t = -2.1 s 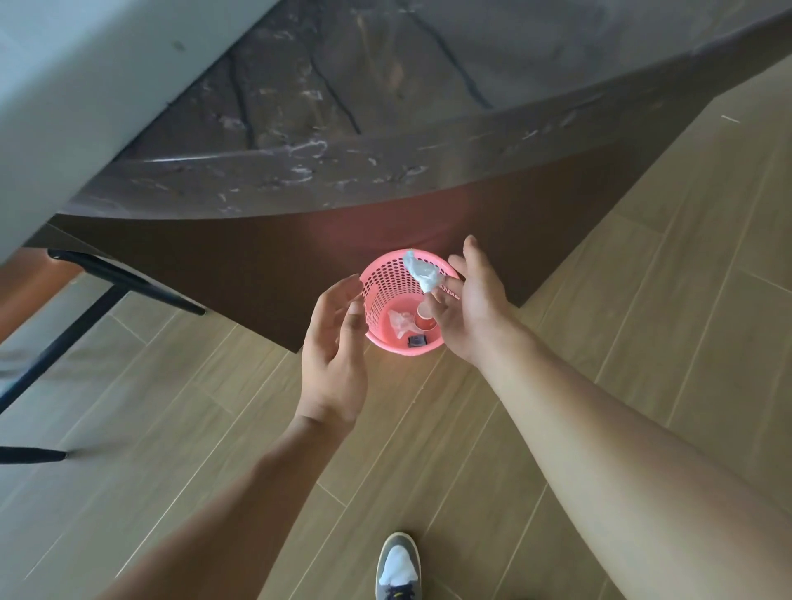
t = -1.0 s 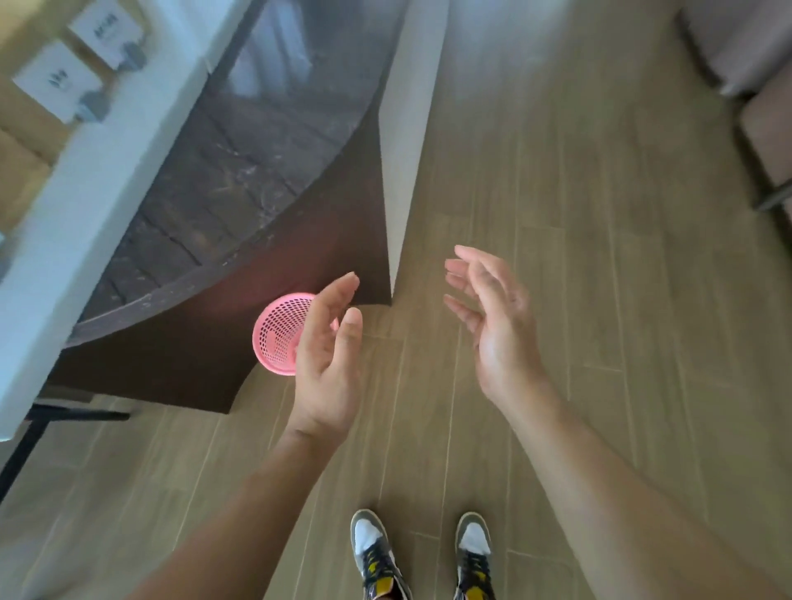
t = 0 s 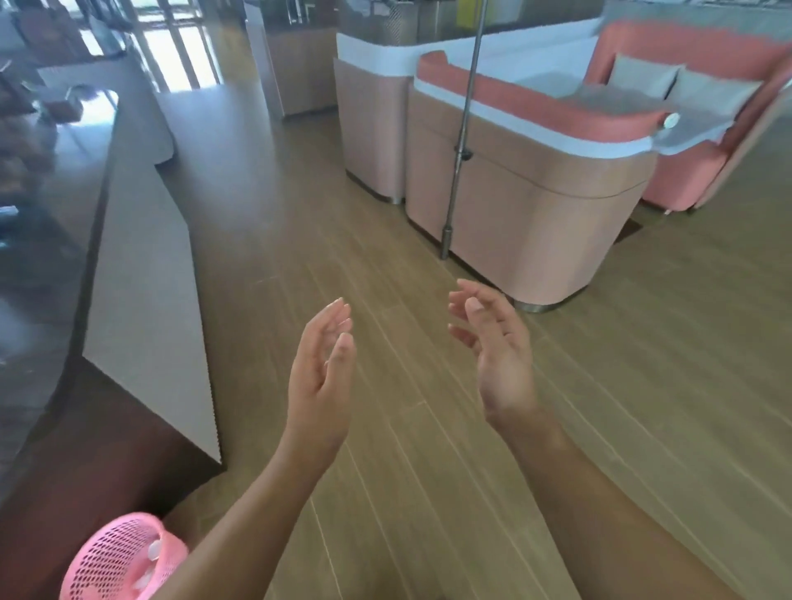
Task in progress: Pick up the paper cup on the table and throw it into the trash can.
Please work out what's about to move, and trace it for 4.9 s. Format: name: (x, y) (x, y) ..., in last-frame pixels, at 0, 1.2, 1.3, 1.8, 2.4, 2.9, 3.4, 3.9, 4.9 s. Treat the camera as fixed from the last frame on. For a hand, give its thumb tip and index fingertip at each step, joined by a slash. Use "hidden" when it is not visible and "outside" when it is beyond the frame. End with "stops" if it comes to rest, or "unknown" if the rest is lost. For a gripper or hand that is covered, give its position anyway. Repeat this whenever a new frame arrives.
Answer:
left hand: (344, 334)/(345, 300) (734, 87)/(736, 77) (739, 84)/(744, 73) (785, 59)/(787, 51) outside/(791, 27) outside outside (771, 33)/(763, 32) (699, 66)/(689, 67)
right hand: (471, 305)/(457, 288) outside outside outside outside outside outside outside (685, 93)/(682, 95)

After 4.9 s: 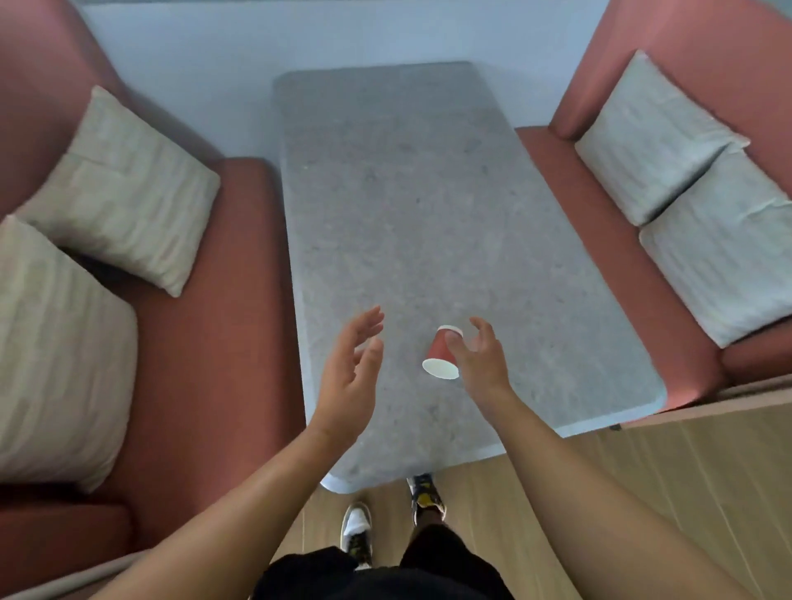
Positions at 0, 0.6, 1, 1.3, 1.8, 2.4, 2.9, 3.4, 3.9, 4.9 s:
red paper cup: (443, 353) (436, 349) (382, 314) (285, 358) outside hidden hidden hidden hidden hidden
left hand: (377, 337)/(381, 308) (396, 311)/(386, 294) (349, 322)/(338, 301) (244, 403)/(224, 382) outside unknown
right hand: (450, 332)/(468, 317) (425, 349)/(445, 327) (370, 307)/(378, 294) (273, 351)/(272, 338) outside unknown

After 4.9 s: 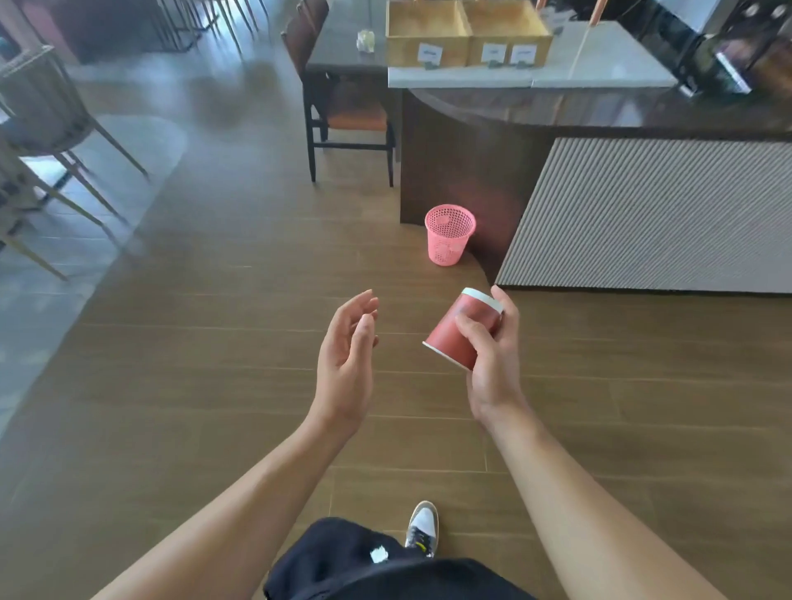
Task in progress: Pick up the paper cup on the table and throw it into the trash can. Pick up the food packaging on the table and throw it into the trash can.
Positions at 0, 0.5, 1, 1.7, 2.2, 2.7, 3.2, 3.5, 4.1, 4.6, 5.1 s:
red paper cup: (463, 329) (446, 198) (433, 139) (453, 142) (458, 184) (455, 210) (458, 197) (435, 202) (435, 202) (435, 202) hidden
left hand: (364, 315)/(375, 293) (380, 174)/(388, 166) (377, 114)/(386, 107) (421, 107)/(425, 102) (426, 151)/(429, 153) (429, 185)/(433, 183) (432, 183)/(436, 181) (427, 178)/(431, 174) (422, 157)/(424, 154) (399, 114)/(401, 112) (331, 56)/(333, 57)
right hand: (456, 316)/(487, 285) (433, 188)/(461, 163) (418, 130)/(443, 112) (443, 126)/(460, 118) (451, 171)/(466, 170) (449, 203)/(464, 198) (453, 191)/(478, 186) (463, 194)/(483, 194) (452, 166)/(454, 165) (428, 112)/(424, 116) (376, 50)/(370, 59)

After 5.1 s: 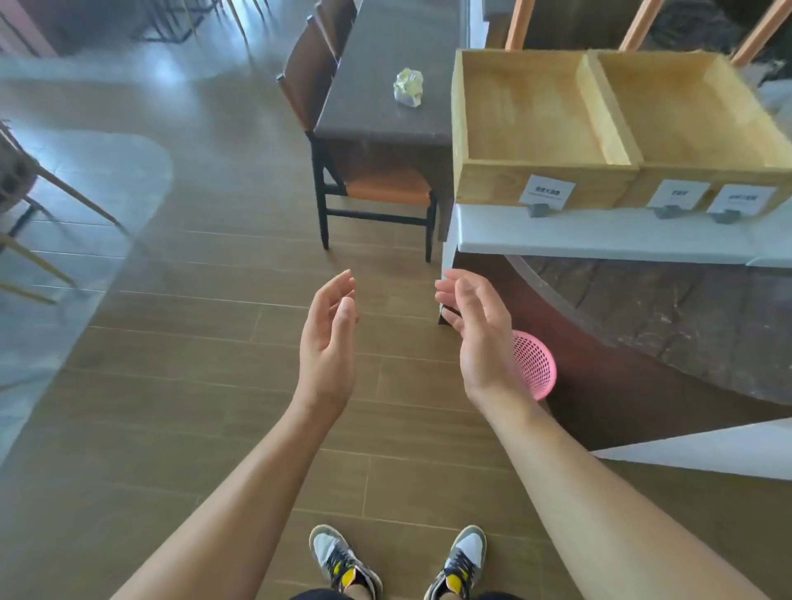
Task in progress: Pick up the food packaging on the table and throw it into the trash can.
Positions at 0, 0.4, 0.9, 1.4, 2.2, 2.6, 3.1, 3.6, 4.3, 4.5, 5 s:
crumpled yellow food packaging: (408, 87) (408, 87) (408, 87) (408, 87) (408, 87) (408, 87) (408, 87) (405, 81) (404, 80) (409, 53) (405, 38)
left hand: (345, 297)/(352, 273) (82, 218)/(108, 181) (0, 82)/(24, 51) outside outside outside outside outside outside outside outside
right hand: (460, 283)/(441, 277) (298, 160)/(279, 157) (236, 33)/(220, 32) outside outside outside outside (389, 73)/(417, 66) (392, 78)/(412, 64) (393, 49)/(417, 34) (382, 19)/(414, 15)

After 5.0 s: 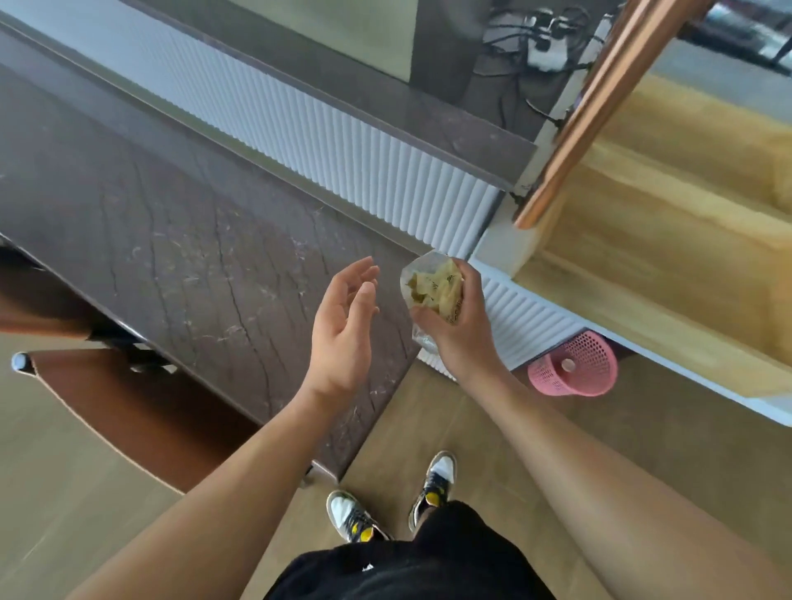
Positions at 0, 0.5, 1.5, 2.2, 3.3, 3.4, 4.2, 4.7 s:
crumpled yellow food packaging: (433, 291) (593, 369) (669, 467) (609, 428) (600, 372) (600, 367) (566, 368) (566, 368)
left hand: (369, 283)/(375, 259) (588, 351)/(579, 322) (686, 459)/(689, 444) (597, 419)/(598, 405) (567, 377)/(572, 368) (566, 376)/(571, 368) (563, 376)/(569, 367) (581, 409)/(586, 396)
right hand: (412, 310)/(444, 260) (586, 389)/(629, 348) (676, 476)/(717, 457) (620, 433)/(626, 422) (606, 380)/(608, 377) (608, 374)/(604, 369) (604, 383)/(605, 372) (609, 410)/(611, 399)

